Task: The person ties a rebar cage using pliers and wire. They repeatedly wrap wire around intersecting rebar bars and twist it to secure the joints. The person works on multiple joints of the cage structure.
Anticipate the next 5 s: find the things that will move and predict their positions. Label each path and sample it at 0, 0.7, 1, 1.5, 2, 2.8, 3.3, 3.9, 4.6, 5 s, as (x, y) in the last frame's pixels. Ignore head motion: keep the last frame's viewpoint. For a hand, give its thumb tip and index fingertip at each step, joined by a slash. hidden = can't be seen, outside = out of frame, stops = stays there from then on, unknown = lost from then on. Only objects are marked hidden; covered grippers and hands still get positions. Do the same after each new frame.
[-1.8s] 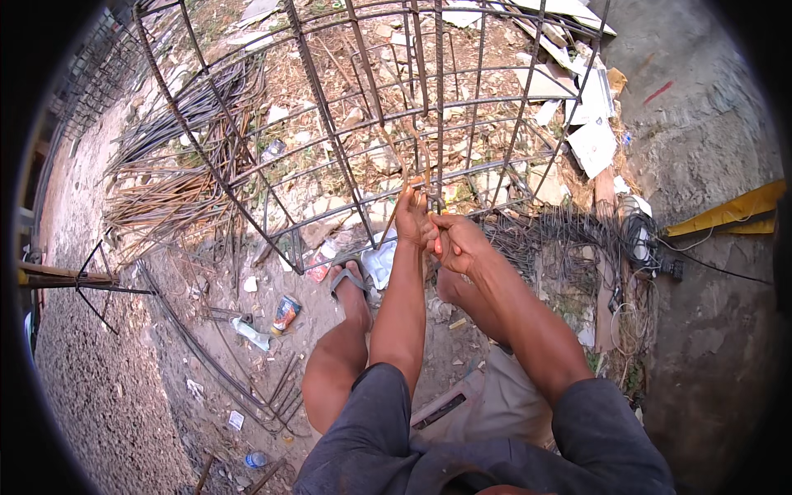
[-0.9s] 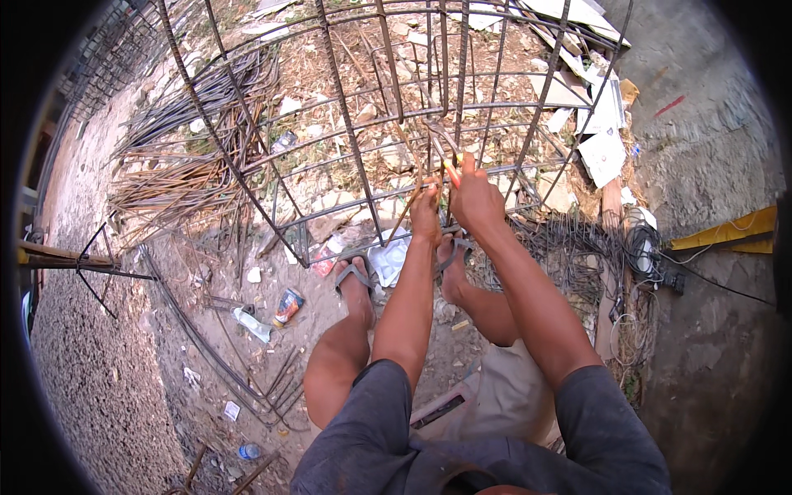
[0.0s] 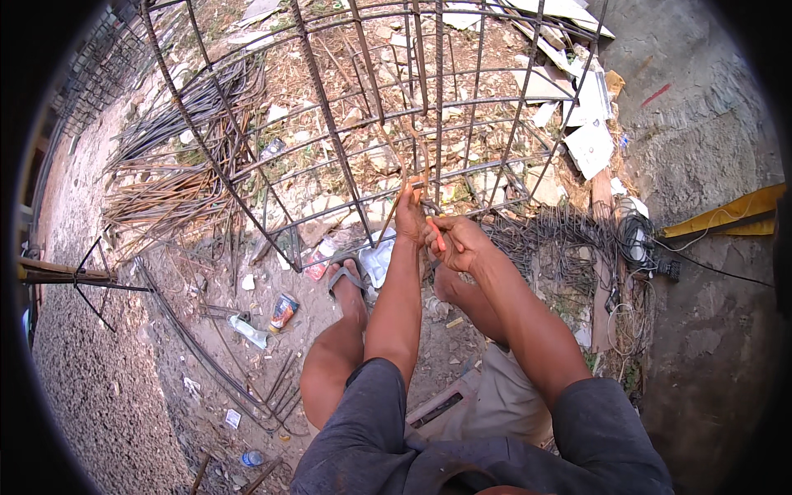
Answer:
orange-handled pliers: (434, 225) (432, 224) (435, 222) (434, 232) (440, 162) (440, 227) (436, 233) (489, 239) (475, 257) (468, 266)
left hand: (408, 186)/(420, 180) (407, 186)/(417, 178) (410, 185)/(420, 179) (405, 186)/(415, 178) (411, 188)/(420, 183) (405, 187)/(411, 178) (407, 189)/(413, 179) (399, 196)/(385, 198) (399, 192)/(395, 193) (403, 195)/(390, 202)
right hand: (434, 216)/(430, 220) (430, 217)/(426, 224) (436, 211)/(430, 215) (429, 232)/(426, 237) (456, 197)/(462, 172) (433, 224)/(431, 231) (430, 222)/(427, 228) (493, 258)/(498, 261) (401, 201)/(405, 195) (441, 128)/(441, 126)

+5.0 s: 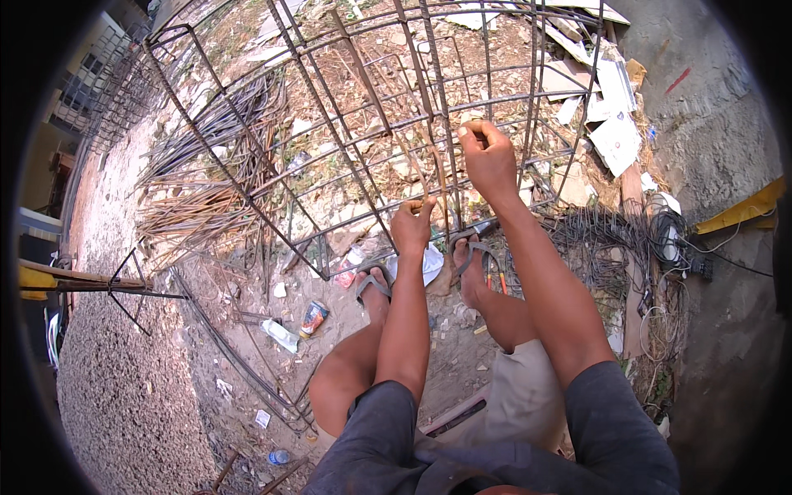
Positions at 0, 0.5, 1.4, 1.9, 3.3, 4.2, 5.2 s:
bent rusty rebar rod: (412, 161) (406, 145) (407, 146) (407, 150) (415, 174) (449, 244) (463, 220)
left hand: (432, 201)/(420, 207) (394, 122)/(398, 130) (397, 125)/(400, 127) (400, 129)/(403, 130) (402, 139)/(407, 140) (405, 161)/(414, 170) (416, 146)/(422, 156)
right hand: (461, 133)/(463, 131) (423, 103)/(446, 102) (424, 109)/(454, 93) (448, 193)/(448, 174) (442, 248)/(450, 258) (540, 111)/(523, 147) (428, 319)/(436, 321)

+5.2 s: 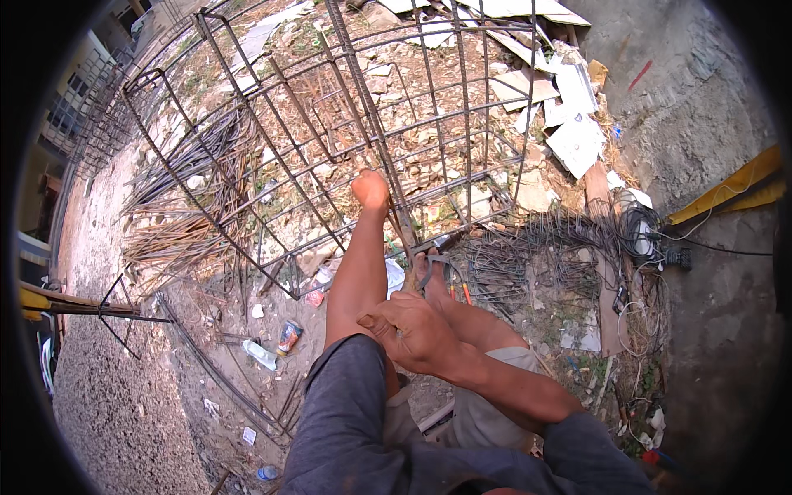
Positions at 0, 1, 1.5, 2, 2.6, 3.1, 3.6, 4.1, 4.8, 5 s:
bent rusty rebar rod: (381, 235) (368, 230) (364, 210) (359, 197) (360, 206) (356, 207) (355, 215) (356, 221) (354, 214) (354, 213)
left hand: (365, 170)/(373, 178) (348, 175)/(349, 183) (356, 167)/(358, 169) (356, 181)/(346, 180) (375, 237)/(359, 222) (371, 236)/(359, 231) (366, 230)/(360, 233) (365, 229)/(358, 233) (363, 224)/(354, 228) (365, 228)/(355, 227)
right hand: (357, 324)/(371, 327) (455, 248)/(450, 251) (406, 256)/(396, 267) (364, 248)/(366, 242) (374, 241)/(375, 238) (371, 242)/(370, 240) (364, 239)/(369, 242) (375, 259)/(377, 250) (378, 253)/(374, 249) (378, 254)/(374, 247)

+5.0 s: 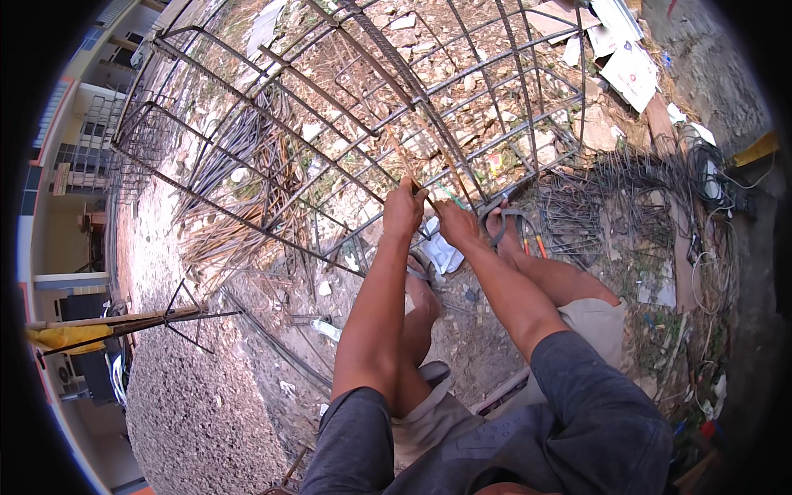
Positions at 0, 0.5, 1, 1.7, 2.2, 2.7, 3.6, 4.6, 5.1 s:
bent rusty rebar rod: (411, 176) (405, 180) (403, 180) (402, 174) (393, 192) (395, 190) (414, 167) stops
thin piece of tie wire: hidden hidden hidden hidden (614, 135) (602, 118) (444, 198) (437, 195) (486, 186)
left hand: (425, 191)/(414, 190) (423, 194)/(410, 191) (413, 188)/(402, 184) (411, 185)/(396, 179) (415, 200)/(402, 198) (413, 201)/(403, 198) (432, 187)/(418, 184) stops
right hand: (444, 215)/(438, 209) (439, 216)/(443, 213) (497, 217)/(502, 216) (595, 263)/(594, 272) (616, 140)/(618, 133) (614, 132)/(607, 120) (444, 209)/(451, 200) (445, 199)/(447, 190) (481, 190)/(491, 178)

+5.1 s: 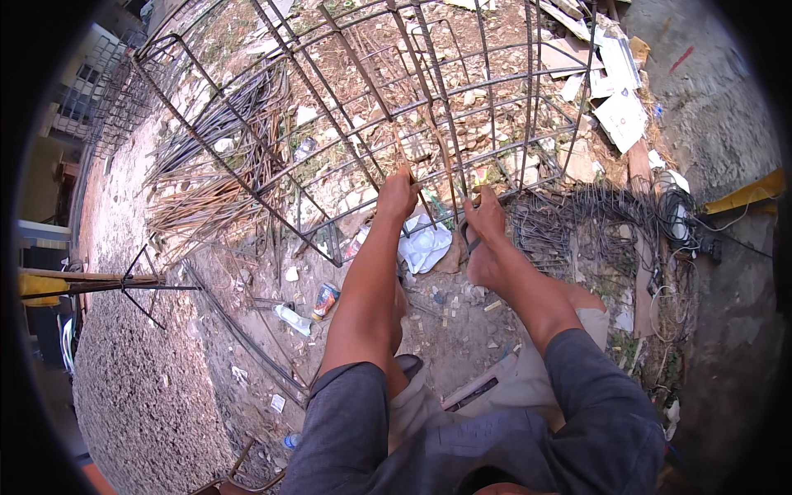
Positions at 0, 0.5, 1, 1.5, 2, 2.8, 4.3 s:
thin piece of tie wire: (471, 196) (457, 205) hidden hidden hidden hidden hidden
right hand: (467, 198)/(477, 189) (451, 215)/(469, 198) (454, 213)/(468, 199) (452, 228)/(457, 220) (447, 209)/(450, 205) (449, 216)/(449, 215) (453, 220)/(454, 218)

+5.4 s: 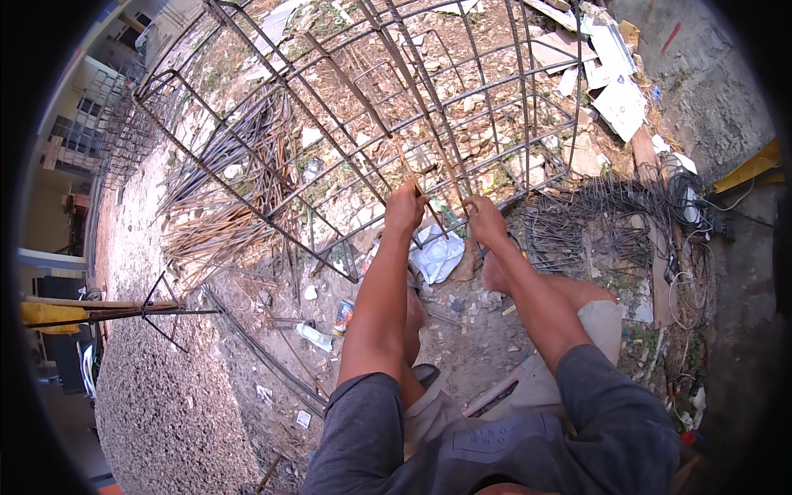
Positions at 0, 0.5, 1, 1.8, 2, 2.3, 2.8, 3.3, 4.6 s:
thin piece of tie wire: (465, 205) (430, 239) (425, 202) (428, 206) (426, 205) (426, 201) stops
right hand: (470, 208)/(466, 202) (436, 243)/(433, 241) (426, 208)/(428, 204) (429, 213)/(430, 218) (429, 211)/(429, 215) (430, 201)/(432, 207) (426, 196)/(425, 199) (430, 198)/(431, 204) (434, 192)/(428, 197)

